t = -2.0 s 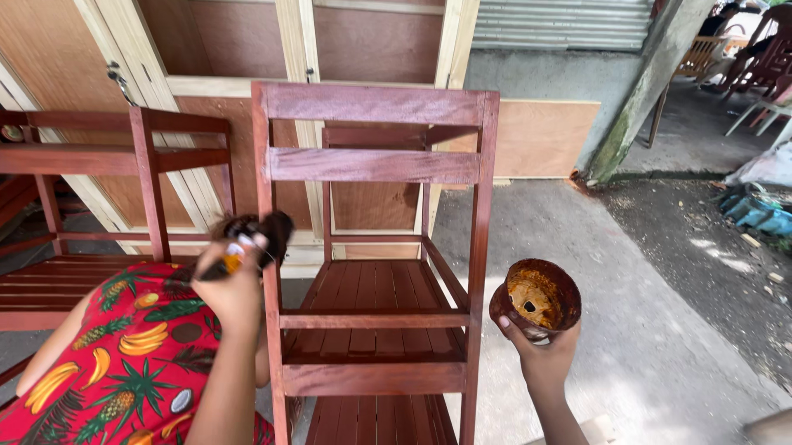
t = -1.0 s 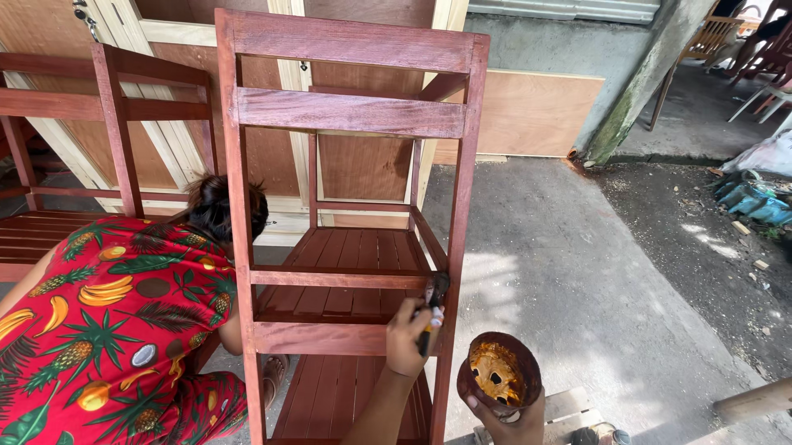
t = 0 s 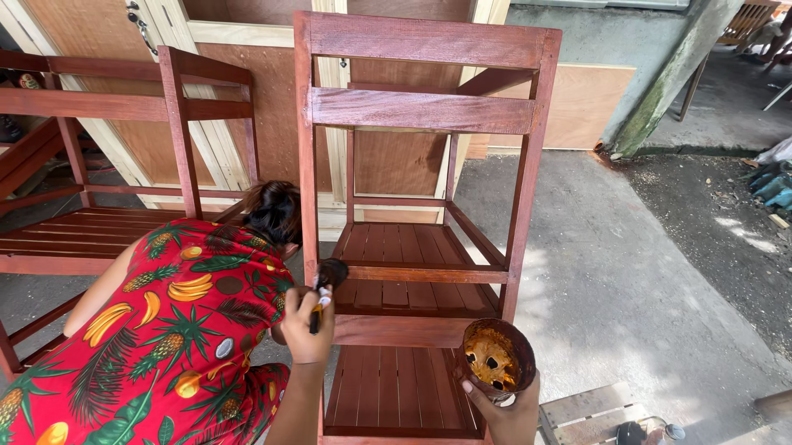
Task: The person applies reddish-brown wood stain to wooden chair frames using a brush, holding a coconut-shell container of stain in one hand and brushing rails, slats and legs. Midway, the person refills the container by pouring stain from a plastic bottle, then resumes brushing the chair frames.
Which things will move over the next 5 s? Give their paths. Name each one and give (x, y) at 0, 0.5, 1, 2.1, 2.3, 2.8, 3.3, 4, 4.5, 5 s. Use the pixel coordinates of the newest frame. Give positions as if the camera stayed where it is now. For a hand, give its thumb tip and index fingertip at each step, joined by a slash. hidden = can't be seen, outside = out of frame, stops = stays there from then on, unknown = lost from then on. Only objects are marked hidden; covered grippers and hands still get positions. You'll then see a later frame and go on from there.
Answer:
paintbrush with black and yellow handle: (323, 294) (367, 289) (509, 303) (387, 224) (378, 218) (337, 231) (415, 217) (448, 281) (507, 311) (427, 363)
round brown stain container: (496, 360) (531, 371) (559, 368) (527, 353) (499, 344) (500, 345) (535, 361) (576, 390) (575, 411) (571, 418)
left hand: (328, 298)/(320, 298) (378, 289)/(373, 287) (517, 304)/(518, 297) (395, 218)/(388, 214) (389, 206)/(374, 206) (346, 213)/(339, 210) (426, 217)/(417, 214) (461, 269)/(450, 262) (516, 318)/(516, 300) (438, 360)/(434, 361)
right hand: (468, 381)/(510, 359) (503, 390)/(547, 364) (530, 387)/(577, 366) (500, 371)/(536, 351) (472, 366)/(511, 343) (473, 365)/(513, 342) (503, 379)/(548, 359) (542, 400)/(590, 389) (540, 426)/(590, 413) (536, 434)/(585, 419)

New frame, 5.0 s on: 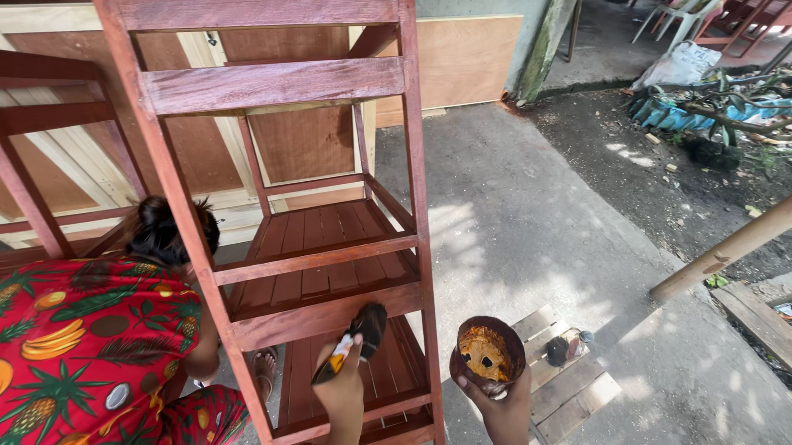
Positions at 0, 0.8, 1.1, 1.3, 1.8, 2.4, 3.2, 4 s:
paintbrush with black and yellow handle: (350, 342) (380, 362) (418, 344) (391, 338) (250, 376) (332, 323) (444, 332) (406, 338)
round brown stain container: (489, 355) (468, 385) (468, 387) (464, 375) (440, 391) (474, 391) (491, 398) (484, 395)
left hand: (360, 337)/(357, 338) (391, 359)/(384, 355) (429, 355)/(422, 343) (398, 351)/(395, 345) (254, 384)/(245, 378) (349, 330)/(338, 315) (451, 340)/(448, 327) (412, 349)/(413, 337)
right hand: (461, 378)/(501, 352) (448, 404)/(451, 364) (454, 403)/(458, 361) (448, 400)/(458, 357) (420, 416)/(432, 371) (453, 413)/(466, 373) (467, 416)/(484, 376) (463, 417)/(481, 374)

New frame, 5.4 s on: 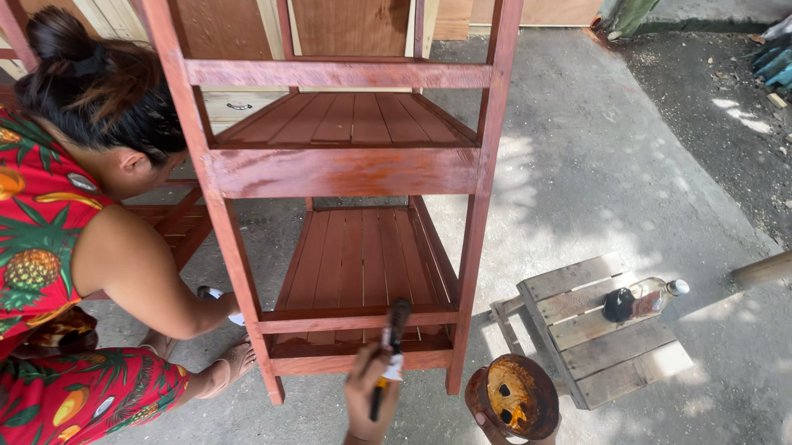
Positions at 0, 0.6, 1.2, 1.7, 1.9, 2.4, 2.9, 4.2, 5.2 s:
paintbrush with black and yellow handle: (390, 356) (428, 363) (310, 367) (439, 412) (431, 405) (257, 417) (300, 436) outside (668, 392)
round brown stain container: (515, 398) (511, 426) outside outside outside outside outside (607, 439) (692, 362)
left hand: (397, 360)/(393, 349) (428, 365)/(432, 358) (321, 375)/(311, 359) (442, 418)/(438, 405) (433, 405)/(434, 398) (263, 418)/(255, 409) (308, 444)/(311, 426) outside (628, 408)/(648, 404)
right hand: (482, 411)/(512, 369) (487, 444)/(514, 402) outside/(458, 419) outside/(509, 429) outside/(515, 438) outside outside outside/(590, 429) (607, 398)/(644, 384)

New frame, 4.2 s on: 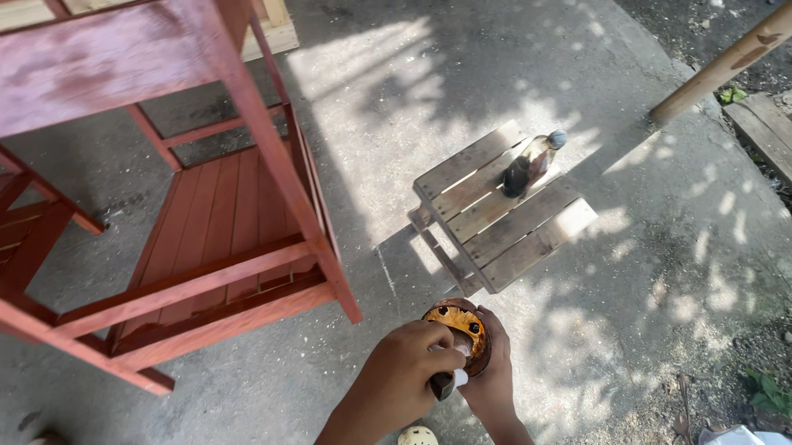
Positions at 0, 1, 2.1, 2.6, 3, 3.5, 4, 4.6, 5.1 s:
paintbrush with black and yellow handle: (450, 372) (549, 255) (569, 213) (569, 213) (569, 213) (569, 213) (569, 213) hidden hidden
round brown stain container: (458, 334) (560, 221) (569, 209) stops
clear bottle of wood stain: (530, 166) (530, 166) (536, 174) (551, 177) (564, 179) (579, 182) (598, 242) (609, 269) (586, 274)
small silver bottle cap: (557, 140) (557, 140) (562, 151) hidden hidden hidden hidden (655, 210) (626, 221)
left hand: (440, 378)/(456, 368) (522, 281)/(541, 271) (552, 170)/(552, 142) (543, 174)/(551, 170) (558, 172)/(548, 164) (619, 117)/(603, 108) (632, 180)/(607, 179) (643, 222)/(645, 212) (618, 226)/(617, 221)
right hand: (451, 365)/(485, 314) (512, 275)/(547, 249) (579, 272)/(616, 252) (517, 198)/(525, 199) (527, 187)/(529, 185) (572, 173)/(605, 153) (594, 237)/(621, 214) (605, 270)/(628, 249) (586, 280)/(603, 256)

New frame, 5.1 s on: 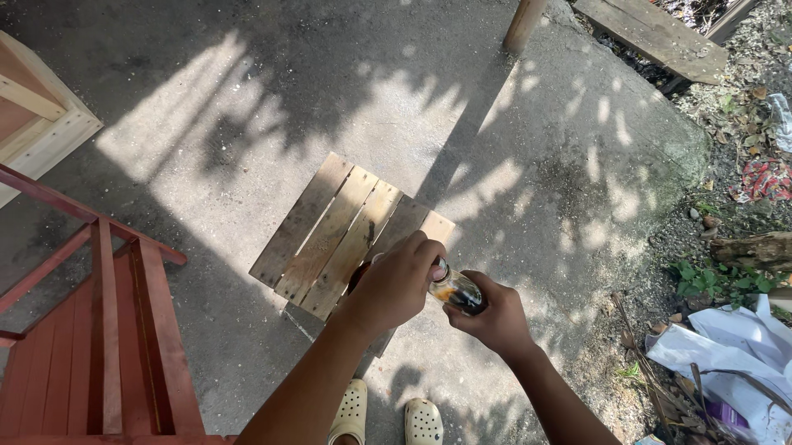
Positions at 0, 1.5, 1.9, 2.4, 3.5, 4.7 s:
clear bottle of wood stain: (457, 290) (439, 328) (439, 327) (439, 326) (437, 325) (439, 333)
left hand: (439, 267)/(438, 260) (359, 294)/(372, 294) (358, 294)/(371, 295) (356, 296)/(370, 298) (348, 296)/(362, 300) (349, 299)/(361, 305)
right hand: (447, 312)/(459, 275) (434, 342)/(445, 313) (437, 340)/(452, 316) (437, 344)/(454, 318) stops

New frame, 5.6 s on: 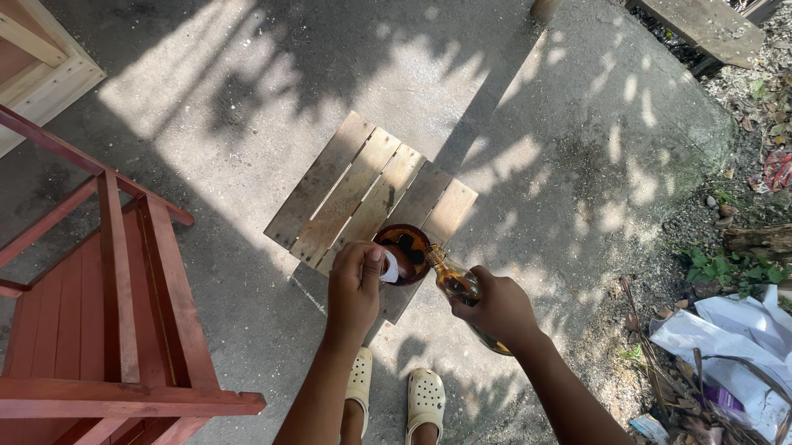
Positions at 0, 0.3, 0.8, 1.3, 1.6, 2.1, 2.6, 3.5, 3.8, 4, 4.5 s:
paintbrush with black and yellow handle: (386, 266) (387, 270) (388, 277) (388, 277) (388, 277) (388, 277) (388, 277) (381, 318) (308, 345) (246, 420) outside
round brown stain container: (402, 253) (402, 253) (402, 253) (402, 253) (402, 253) (402, 253) (402, 253) (385, 293) (343, 328) (303, 367) outside
clear bottle of wood stain: (468, 295) (464, 272) (452, 223) (396, 182) (397, 199) (396, 195) (363, 185) stops
small silver bottle cap: hidden hidden (432, 205) hidden hidden hidden (355, 169) stops
left hand: (379, 250)/(383, 254) (443, 240)/(427, 233) (431, 211)/(443, 197) (394, 174)/(379, 165) (386, 205)/(408, 175) (395, 198)/(389, 186) (366, 195)/(384, 159) (389, 341)/(386, 312) (331, 371)/(308, 337) outside/(239, 409) outside
right hand: (453, 305)/(469, 276) (456, 295)/(472, 261) (446, 247)/(465, 212) (387, 206)/(393, 170) (387, 218)/(394, 195) (388, 216)/(390, 185) (439, 280)/(443, 226) (378, 337)/(393, 257) (339, 378)/(336, 278) (307, 417)/(298, 312) outside

